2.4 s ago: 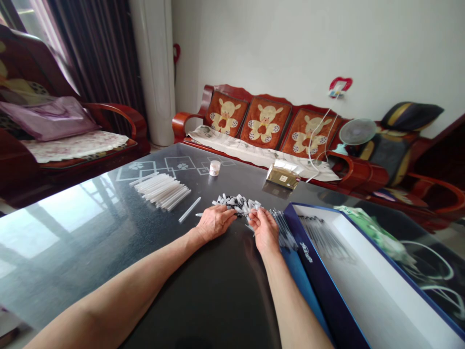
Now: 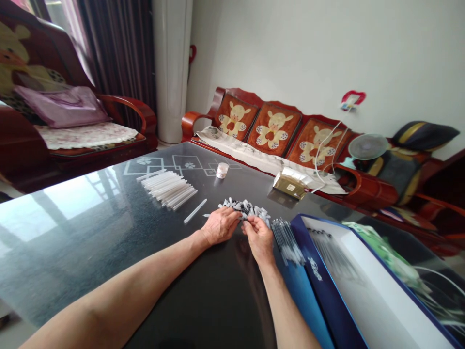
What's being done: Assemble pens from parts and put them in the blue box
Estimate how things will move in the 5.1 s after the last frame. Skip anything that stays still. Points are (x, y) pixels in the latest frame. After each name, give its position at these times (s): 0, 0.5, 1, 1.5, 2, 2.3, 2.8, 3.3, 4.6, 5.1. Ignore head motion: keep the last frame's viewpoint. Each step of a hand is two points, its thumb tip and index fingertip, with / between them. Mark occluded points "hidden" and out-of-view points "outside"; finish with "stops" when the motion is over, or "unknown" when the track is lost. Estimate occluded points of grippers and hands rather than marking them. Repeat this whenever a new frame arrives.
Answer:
translucent white pen barrel: (223, 216) (225, 216) (226, 217) (226, 217) (225, 216) (226, 216) (225, 217) (236, 210) (223, 215) (230, 214)
right hand: (244, 221)/(246, 219) (243, 223)/(245, 220) (245, 222)/(244, 223) (246, 220)/(243, 224) (246, 221)/(243, 225) (247, 219)/(243, 230) (245, 220)/(242, 231) (252, 217)/(246, 222) (258, 220)/(256, 216) (254, 226)/(249, 221)

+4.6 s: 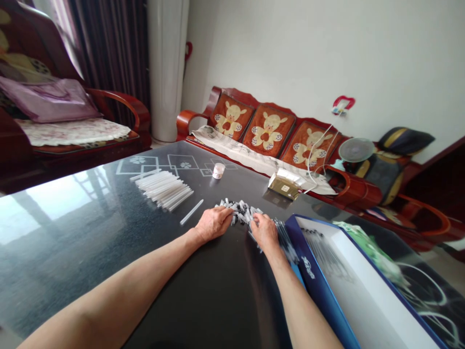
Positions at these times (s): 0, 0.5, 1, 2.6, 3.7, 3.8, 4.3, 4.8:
translucent white pen barrel: (219, 215) (227, 215) (228, 216) (236, 223) (349, 259) hidden hidden hidden
left hand: (232, 216)/(234, 214) (235, 222)/(240, 217) (235, 223)/(240, 218) (237, 225)/(231, 227) (231, 217)/(240, 212) (231, 217)/(240, 212) (227, 217)/(232, 214) (192, 212)/(202, 214)
right hand: (254, 220)/(252, 216) (250, 226)/(246, 221) (251, 219)/(251, 216) (242, 224)/(243, 223) (359, 260)/(355, 263) (358, 264)/(356, 265) (343, 252)/(343, 257) (250, 248)/(245, 247)

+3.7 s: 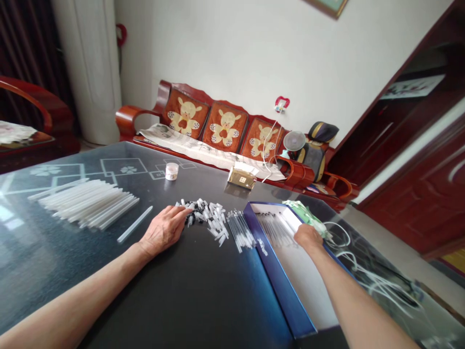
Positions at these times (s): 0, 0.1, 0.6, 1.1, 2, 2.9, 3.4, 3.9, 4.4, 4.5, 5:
translucent white pen barrel: (135, 224) (135, 224) (135, 224) (128, 222) (172, 230) (179, 223) (176, 222) (177, 224) (178, 224) (178, 224) (173, 223)
thin pen refill: hidden hidden hidden hidden (237, 229) (229, 216) (224, 209) (209, 218) (207, 219) (206, 220) (202, 216)
left hand: (182, 219)/(193, 210) (182, 219)/(193, 211) (179, 219)/(186, 215) (133, 224)/(148, 223) (184, 235)/(186, 230) (191, 225)/(194, 218) (197, 220)/(197, 217) (196, 222)/(195, 221) (198, 224)/(201, 219) (197, 224)/(200, 219) (196, 222)/(195, 222)
right hand: (300, 228)/(297, 231) (299, 231)/(297, 233) (288, 225)/(288, 229) (206, 246)/(201, 246) (231, 227)/(230, 229) (228, 205)/(227, 203) (225, 204)/(218, 206) (220, 214)/(214, 216) (212, 216)/(211, 215) (211, 216)/(211, 215) (215, 210)/(215, 209)

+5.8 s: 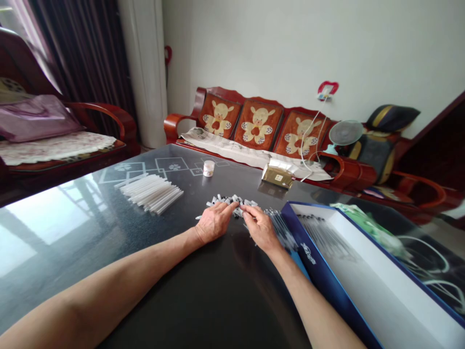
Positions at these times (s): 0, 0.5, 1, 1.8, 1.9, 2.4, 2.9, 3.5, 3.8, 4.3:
translucent white pen barrel: (215, 215) (211, 213) (212, 215) (216, 217) (217, 217) (218, 217) (219, 217) (219, 217) (220, 217) (222, 207)
left hand: (229, 212)/(236, 204) (225, 208)/(232, 202) (228, 210)/(232, 204) (235, 219)/(236, 216) (235, 221)/(237, 217) (234, 220)/(235, 219) (235, 221)/(237, 220) (236, 222)/(237, 221) (236, 223)/(237, 222) (236, 212)/(237, 209)
right hand: (246, 212)/(240, 208) (243, 222)/(235, 215) (244, 225)/(241, 224) (241, 218)/(240, 217) (241, 219)/(239, 218) (240, 219)/(238, 216) (242, 219)/(240, 219) (243, 220)/(241, 221) (243, 218)/(240, 222) (250, 212)/(248, 215)

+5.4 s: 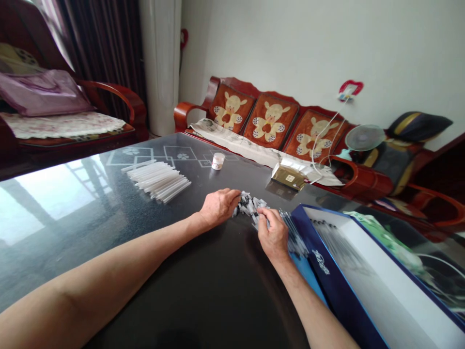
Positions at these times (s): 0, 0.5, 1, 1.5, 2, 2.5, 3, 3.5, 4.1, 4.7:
translucent white pen barrel: (224, 204) (231, 206) (229, 211) (229, 210) (230, 211) (234, 213) (238, 213) (240, 211) (248, 215) (259, 212)
translucent pen cap: hidden hidden hidden hidden (262, 225) (259, 214) (253, 216) (253, 214) hidden hidden
left hand: (238, 197)/(239, 196) (247, 210)/(243, 211) (245, 214)/(242, 214) (246, 214)/(243, 214) (246, 215)/(244, 214) (248, 217)/(247, 215) (247, 219)/(246, 216) (247, 216)/(243, 218) (243, 218)/(243, 220) (247, 213)/(246, 212)
right hand: (264, 215)/(257, 210) (270, 218)/(266, 217) (260, 233)/(258, 231) (268, 217)/(265, 219) (269, 228)/(262, 226) (263, 217)/(261, 214) (258, 219)/(254, 216) (258, 216)/(256, 212) (257, 219)/(255, 215) (259, 216)/(257, 209)

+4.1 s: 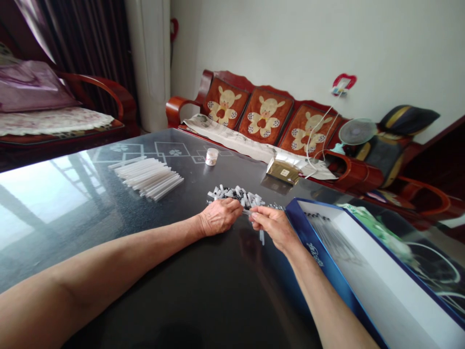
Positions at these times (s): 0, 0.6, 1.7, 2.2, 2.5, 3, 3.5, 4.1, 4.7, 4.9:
translucent white pen barrel: (243, 210) (254, 207) hidden hidden hidden hidden hidden hidden hidden hidden
translucent white pen barrel: hidden hidden hidden hidden hidden (169, 189) (187, 188) (235, 216) (232, 215) (230, 216)
left hand: (237, 214)/(237, 216) (241, 208)/(240, 207) (236, 207)/(248, 198) (236, 208)/(244, 200) (206, 186)/(208, 183) (190, 195)/(188, 193) (188, 192)/(196, 193) (234, 216)/(241, 214) (235, 219)/(241, 216) (235, 220)/(239, 218)

